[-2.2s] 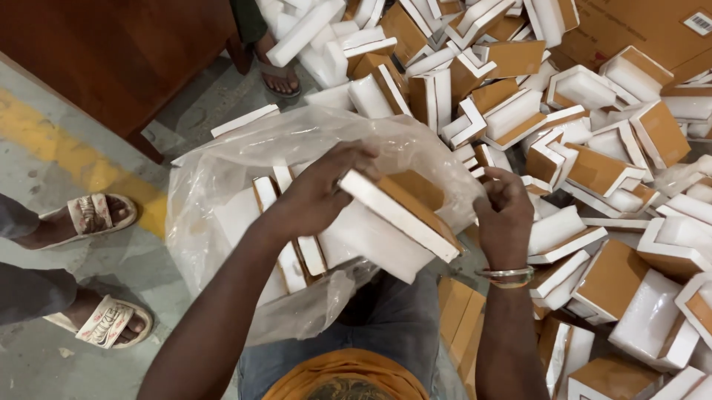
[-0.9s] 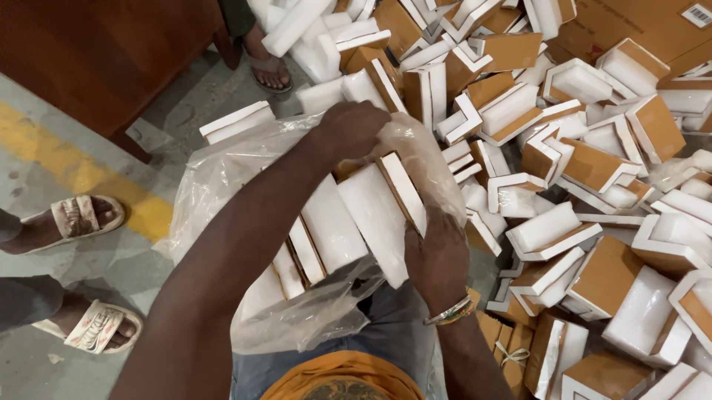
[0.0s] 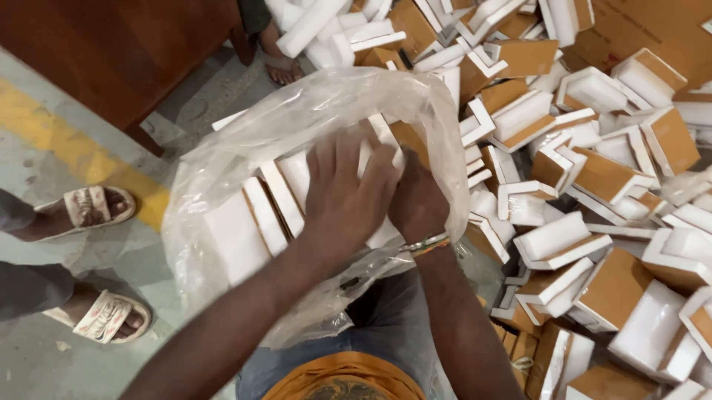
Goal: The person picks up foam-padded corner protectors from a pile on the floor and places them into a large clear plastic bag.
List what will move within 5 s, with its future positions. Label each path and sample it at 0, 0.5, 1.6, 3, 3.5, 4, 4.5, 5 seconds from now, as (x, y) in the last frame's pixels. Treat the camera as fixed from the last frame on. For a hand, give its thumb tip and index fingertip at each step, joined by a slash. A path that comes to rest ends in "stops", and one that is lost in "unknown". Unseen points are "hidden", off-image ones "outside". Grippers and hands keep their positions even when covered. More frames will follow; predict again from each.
large clear plastic bag: (311, 200) (311, 200) (330, 224) (328, 218) stops
foam-padded cardboard corner protector: (369, 178) (351, 186) (397, 175) stops
foam-padded cardboard corner protector: (690, 393) (690, 393) (690, 393) outside (425, 312) (430, 242) (475, 214) (472, 197)
left hand: (395, 175)/(390, 144) (319, 250)/(323, 213) (373, 236)/(353, 186) (373, 240)/(350, 185) (354, 292)/(362, 263) (386, 264)/(335, 218) (381, 212)/(384, 193) (392, 203)/(387, 184)
right hand: (389, 175)/(404, 147) (368, 178)/(383, 149) (431, 179)/(436, 161) (648, 397)/outside (430, 367)/(425, 336) (432, 293)/(459, 250) (455, 254)/(522, 239) (475, 230)/(542, 223)

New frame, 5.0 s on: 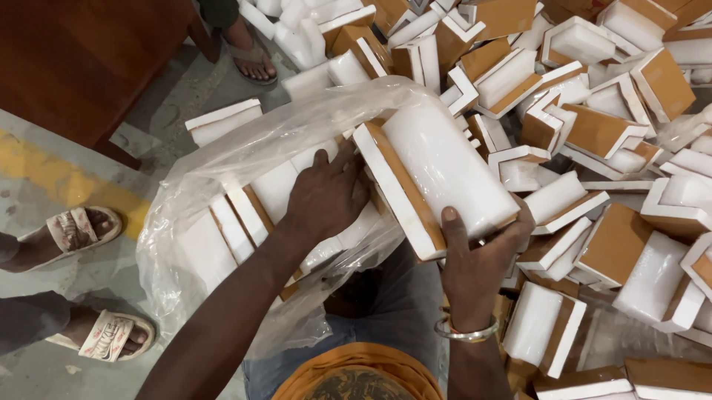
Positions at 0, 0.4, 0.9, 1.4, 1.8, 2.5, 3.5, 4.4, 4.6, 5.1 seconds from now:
large clear plastic bag: (289, 211) (289, 211) (289, 211) (294, 212) (314, 214) (335, 223) (324, 228) (336, 203) (324, 206) (310, 211)
foam-padded cardboard corner protector: (434, 178) (414, 164) (408, 156) (412, 166) (429, 170) (437, 177) (406, 163) (395, 117) (395, 117) (404, 151)
left hand: (363, 190)/(357, 170) (367, 192)/(359, 162) (388, 169)/(358, 153) (408, 215)/(416, 162) (383, 281)/(434, 189) (402, 229)/(470, 191) (348, 122)/(356, 68) (482, 154)/(477, 145) (456, 152)/(470, 128) (420, 215)/(413, 169)
right hand: (446, 211)/(516, 198) (429, 199)/(476, 192) (479, 183)/(436, 164) (448, 187)/(420, 174) (466, 187)/(455, 183) (511, 210)/(511, 214) (417, 239)/(447, 158) (386, 189)/(392, 153) (395, 187)/(398, 156) (451, 228)/(455, 206)

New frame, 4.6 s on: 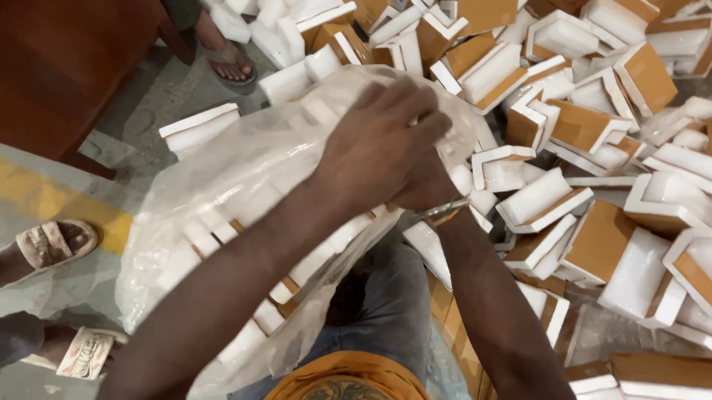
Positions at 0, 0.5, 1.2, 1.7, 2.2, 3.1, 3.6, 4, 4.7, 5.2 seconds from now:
large clear plastic bag: (289, 217) (277, 221) (277, 209) (288, 211) (285, 205) (273, 220) (282, 236) (294, 201) (268, 198) (249, 233)
foam-padded cardboard corner protector: (345, 230) (345, 230) (345, 230) (345, 230) (345, 230) (345, 230) (274, 230) (297, 200) (264, 222) (281, 233)
foam-padded cardboard corner protector: (339, 122) (371, 151) (368, 144) (374, 147) (348, 142) (341, 134) (330, 205) (390, 143) (343, 188) (352, 215)
left hand: (425, 150)/(437, 124) (396, 215)/(385, 167) (393, 198)/(398, 142) (393, 198)/(409, 147) (377, 197)/(386, 156) (392, 207)/(391, 159) (190, 309)/(129, 315) (138, 244)/(129, 219) (45, 248)/(80, 236) outside
right hand: (370, 186)/(371, 153) (429, 224)/(433, 201) (413, 213)/(404, 203) (425, 185)/(420, 177) (421, 202)/(424, 190) (412, 200)/(422, 190) (278, 238)/(301, 188) (334, 154)/(335, 124) (202, 235)/(179, 193) (222, 255)/(211, 216)

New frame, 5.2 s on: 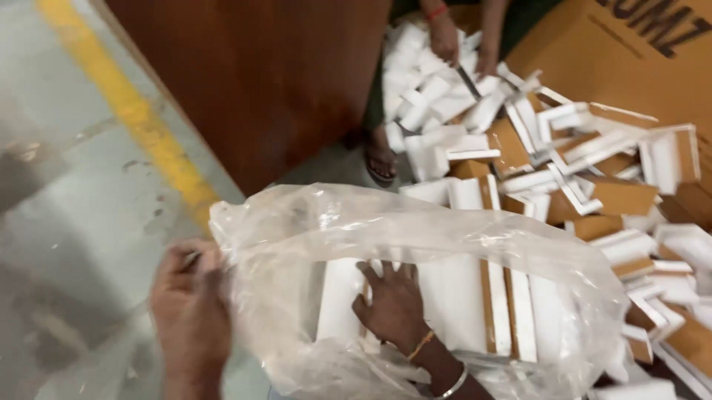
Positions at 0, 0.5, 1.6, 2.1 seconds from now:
large clear plastic bag: (417, 291) (425, 258) (378, 245) (393, 287)
foam-padded cardboard corner protector: (464, 302) (484, 254) (440, 246) (452, 274)
foam-padded cardboard corner protector: (540, 314) (564, 260) (508, 247) (521, 266)
left hand: (219, 259)/(220, 253) (272, 274)/(309, 266) (291, 313)/(291, 304) (185, 348)/(118, 326)
right hand: (360, 298)/(365, 263) (405, 338)/(422, 309) (551, 218)/(554, 200) (553, 281)/(579, 272)

